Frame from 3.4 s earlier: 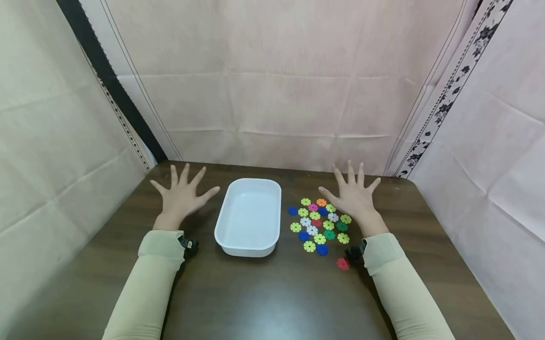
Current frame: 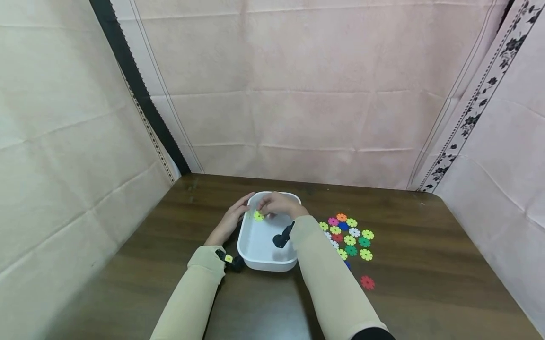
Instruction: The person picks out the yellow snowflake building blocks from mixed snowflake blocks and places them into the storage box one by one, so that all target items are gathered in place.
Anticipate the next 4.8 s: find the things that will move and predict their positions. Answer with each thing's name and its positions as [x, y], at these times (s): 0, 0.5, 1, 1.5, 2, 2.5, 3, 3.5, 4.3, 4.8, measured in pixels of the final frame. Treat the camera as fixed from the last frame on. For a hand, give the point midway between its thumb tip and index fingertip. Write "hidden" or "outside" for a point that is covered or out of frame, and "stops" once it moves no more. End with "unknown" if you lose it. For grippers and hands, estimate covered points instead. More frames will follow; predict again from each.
yellow snowflake block: [352, 222] [352, 222] [352, 222] [352, 222] [352, 222] [352, 222] [351, 221] [356, 217] [355, 206] [331, 197]
right hand: [257, 211] [253, 203] [265, 192] [316, 183] [353, 202] [350, 219] [351, 220] [355, 217] [357, 204] [331, 194]

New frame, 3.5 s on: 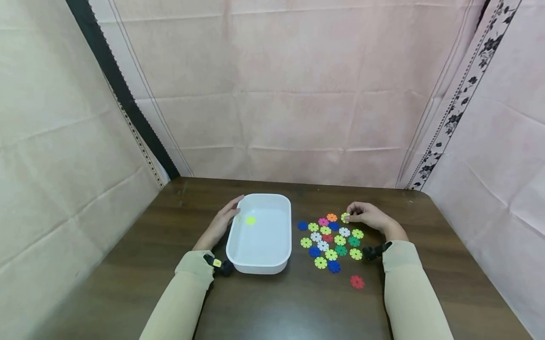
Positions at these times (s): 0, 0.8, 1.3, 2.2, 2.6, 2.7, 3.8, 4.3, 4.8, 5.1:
yellow snowflake block: [346, 217] [344, 206] [320, 198] [261, 215] [264, 217] stops
right hand: [345, 217] [346, 204] [321, 195] [259, 212] [260, 215] [260, 216] [259, 207] [278, 204] [303, 202] [319, 200]

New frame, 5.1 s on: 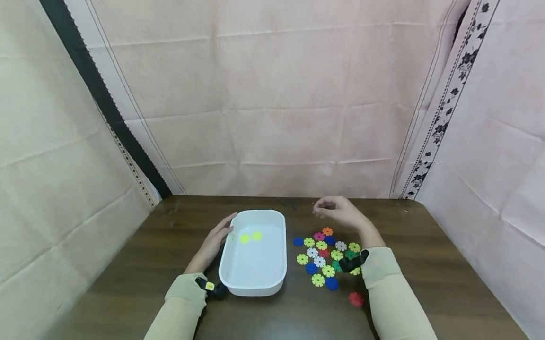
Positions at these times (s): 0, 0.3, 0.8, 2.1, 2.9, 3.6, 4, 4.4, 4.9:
yellow snowflake block: [309, 242] [309, 242] [309, 242] [312, 232] [312, 228] [309, 225] [288, 217] [270, 224] [270, 231]
right hand: [314, 212] [323, 220] [311, 238] [310, 232] [311, 226] [308, 222] [287, 214] [265, 221] [263, 228]

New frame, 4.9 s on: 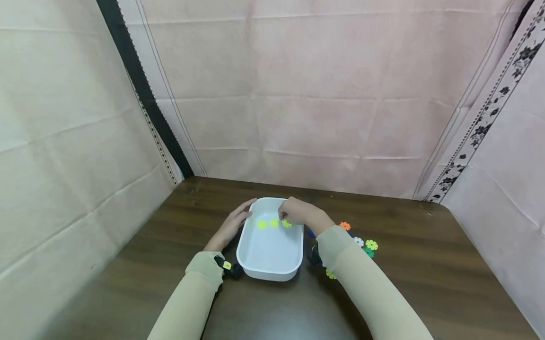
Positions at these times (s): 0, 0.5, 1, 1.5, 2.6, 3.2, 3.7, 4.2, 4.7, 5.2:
right hand: [280, 220] [278, 218] [273, 212] [270, 211] [330, 216] [375, 237] [371, 244] [371, 244] [374, 241] [376, 236]

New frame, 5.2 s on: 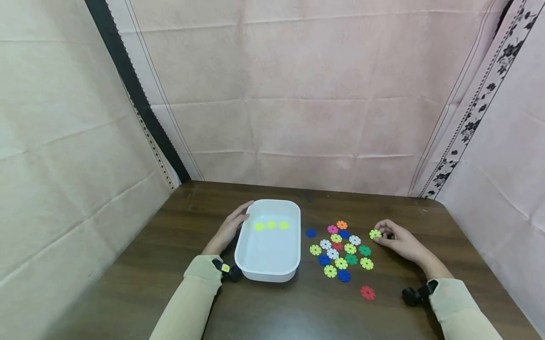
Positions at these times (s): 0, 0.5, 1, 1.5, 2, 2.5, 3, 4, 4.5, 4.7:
yellow snowflake block: [375, 234] [372, 234] [329, 221] [260, 206] [260, 229] [260, 236] stops
right hand: [373, 234] [370, 231] [325, 218] [259, 205] [258, 225] [256, 221] [261, 212] [303, 212] [334, 233] [333, 238]

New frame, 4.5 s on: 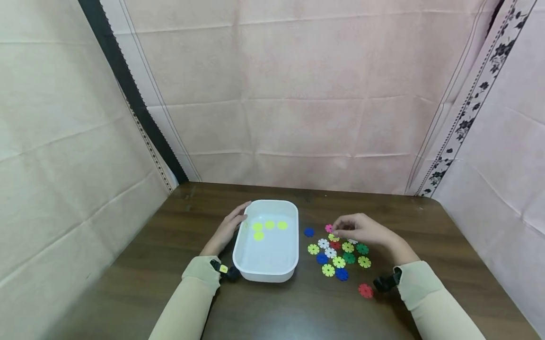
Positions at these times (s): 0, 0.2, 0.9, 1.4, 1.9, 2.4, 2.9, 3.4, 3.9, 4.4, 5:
yellow snowflake block: [333, 237] [333, 237] [334, 236] [334, 234] [327, 228] [301, 215] [272, 228] [272, 232] stops
right hand: [332, 232] [331, 237] [331, 237] [333, 232] [328, 226] [301, 213] [269, 223] [268, 228] [267, 213] [283, 207] [332, 220]

